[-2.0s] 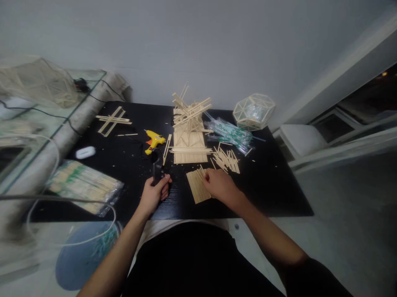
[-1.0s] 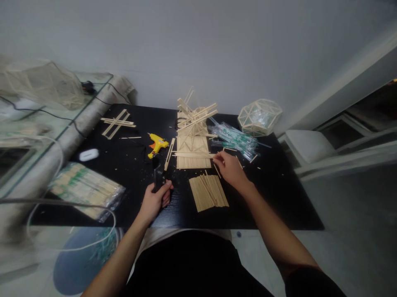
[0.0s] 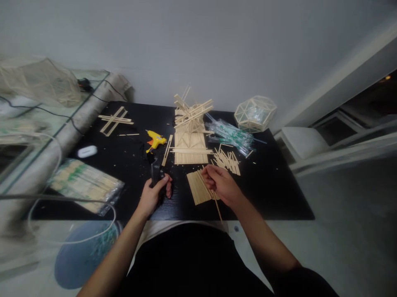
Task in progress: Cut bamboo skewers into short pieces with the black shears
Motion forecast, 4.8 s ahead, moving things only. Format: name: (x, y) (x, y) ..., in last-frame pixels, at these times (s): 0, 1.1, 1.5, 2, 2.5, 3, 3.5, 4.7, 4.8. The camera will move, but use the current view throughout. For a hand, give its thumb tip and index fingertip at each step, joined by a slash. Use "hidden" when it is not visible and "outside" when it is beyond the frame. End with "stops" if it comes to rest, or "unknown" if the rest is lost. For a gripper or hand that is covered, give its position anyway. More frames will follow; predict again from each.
black shears: (155, 172) (156, 170) (170, 174) (181, 180) (181, 181) (182, 180) (182, 182) (179, 180) (179, 180)
bamboo skewer: (213, 194) (204, 186) (202, 184) (202, 180) (201, 180) (202, 180) (203, 182) (199, 181) (199, 181)
left hand: (168, 176)/(170, 180) (170, 176)/(171, 179) (176, 183)/(175, 183) (181, 189)/(179, 186) (181, 189)/(175, 193) (174, 190)/(171, 193) (175, 191)/(174, 192) (177, 188)/(173, 192) (177, 188)/(173, 192)
right hand: (205, 166)/(202, 174) (193, 176)/(192, 177) (193, 173)/(191, 175) (193, 174)/(193, 178) (193, 175)/(195, 183) (195, 175)/(197, 185) (194, 177)/(195, 187) (192, 176)/(192, 182) (192, 176)/(193, 183)

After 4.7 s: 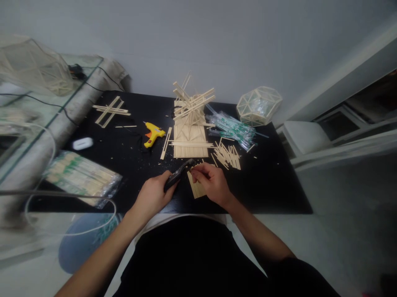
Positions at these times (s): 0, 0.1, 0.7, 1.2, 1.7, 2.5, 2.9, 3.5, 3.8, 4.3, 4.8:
left hand: (176, 182)/(172, 186) (176, 182)/(172, 186) (173, 184)/(170, 186) (178, 180)/(173, 188) (175, 181)/(171, 185) (169, 183)/(167, 176) (169, 183)/(166, 176) (169, 183)/(166, 178) (170, 183)/(166, 178) (170, 183)/(167, 180) (178, 180)/(174, 191)

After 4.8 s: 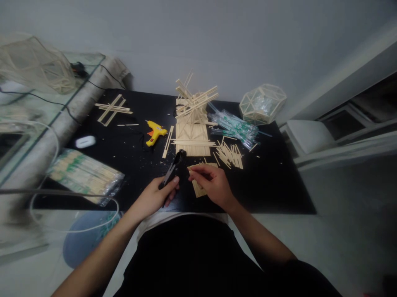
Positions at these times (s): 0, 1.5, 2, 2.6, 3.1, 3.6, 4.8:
black shears: (173, 169) (182, 175) (183, 176) stops
left hand: (180, 178)/(176, 190) (177, 185)/(176, 183) (179, 184)/(175, 185) (179, 185)/(177, 184) (178, 186)/(173, 188) (177, 186)/(174, 187) (174, 190)/(172, 191)
right hand: (190, 173)/(188, 171) (194, 173)/(193, 176) (194, 173)/(193, 177) (193, 172)/(193, 176) (193, 173)/(192, 176) (193, 173)/(192, 178) (194, 176)/(195, 183)

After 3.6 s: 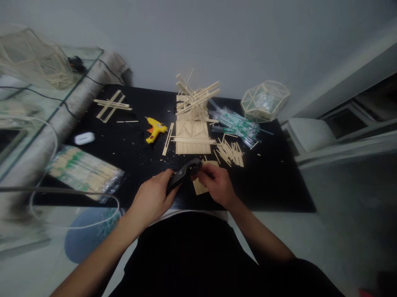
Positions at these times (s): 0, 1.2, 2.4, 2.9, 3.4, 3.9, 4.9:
black shears: (182, 174) (183, 176) (184, 175) (184, 174) (175, 169) (175, 167) (134, 161)
bamboo skewer: (200, 171) (200, 172) (200, 171) (199, 169) (199, 185) (207, 200) (187, 170)
left hand: (178, 183)/(174, 185) (174, 188)/(172, 189) (174, 186)/(174, 183) (171, 185)/(172, 176) (171, 177)/(167, 179) (185, 177)/(181, 183) (164, 169)/(161, 172)
right hand: (194, 171)/(192, 176) (194, 174)/(196, 181) (192, 174)/(196, 175) (190, 177)/(199, 180) (190, 176)/(195, 179) (192, 175)/(190, 169) (218, 162)/(219, 170)

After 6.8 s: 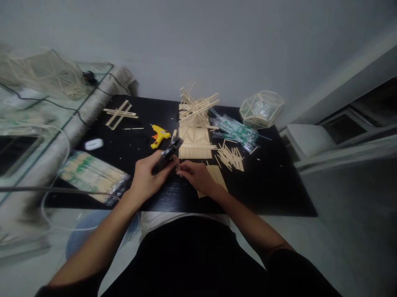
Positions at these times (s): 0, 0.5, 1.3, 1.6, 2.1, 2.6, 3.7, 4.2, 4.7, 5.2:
black shears: (167, 155) (173, 158) (157, 157) (160, 166) (166, 171) (169, 170) (154, 173) (166, 185) (167, 184) (179, 175)
bamboo skewer: (179, 169) (180, 170) (176, 170) (177, 169) (176, 168) (176, 168) (167, 170) (184, 185) (187, 183) (182, 191)
short bamboo piece: hidden hidden (178, 162) (177, 160) (176, 161) (176, 162) (181, 166) (180, 177) stops
left hand: (176, 163)/(174, 160) (180, 167)/(178, 164) (175, 166)/(170, 163) (161, 173)/(159, 168) (160, 179)/(158, 169) (159, 180)/(154, 179) (149, 179)/(147, 176) (171, 182)/(163, 193) (171, 182)/(160, 194) (186, 183)/(183, 184)

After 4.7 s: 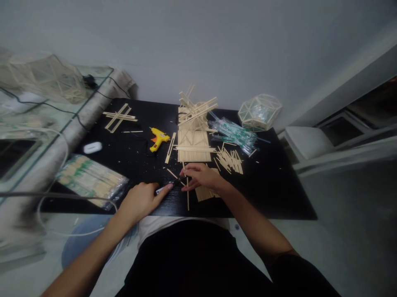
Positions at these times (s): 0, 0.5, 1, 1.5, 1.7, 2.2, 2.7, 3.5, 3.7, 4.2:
black shears: (166, 188) (178, 178) (171, 170) (168, 170) (167, 170) (161, 170) stops
bamboo skewer: (187, 186) (182, 195) (184, 198) (187, 192) (183, 186) (207, 179) hidden hidden hidden hidden
bamboo skewer: hidden hidden hidden hidden hidden (195, 148) (195, 148) (195, 148) (196, 148) (205, 141)
left hand: (171, 186)/(159, 198) (185, 187)/(182, 188) (184, 179)/(177, 189) (181, 177)/(180, 184) (179, 178)/(178, 187) (175, 176)/(177, 181) (175, 176)/(176, 182) (174, 177)/(175, 183) (174, 177)/(175, 183) (169, 174)/(173, 180)
right hand: (180, 172)/(182, 176) (179, 176)/(180, 179) (210, 163)/(209, 165) (201, 180)/(201, 176) (187, 192)/(186, 187) (208, 182)/(204, 178) (204, 183)/(202, 181) (217, 153)/(215, 153) (218, 151)/(216, 152) (226, 143)/(226, 143)

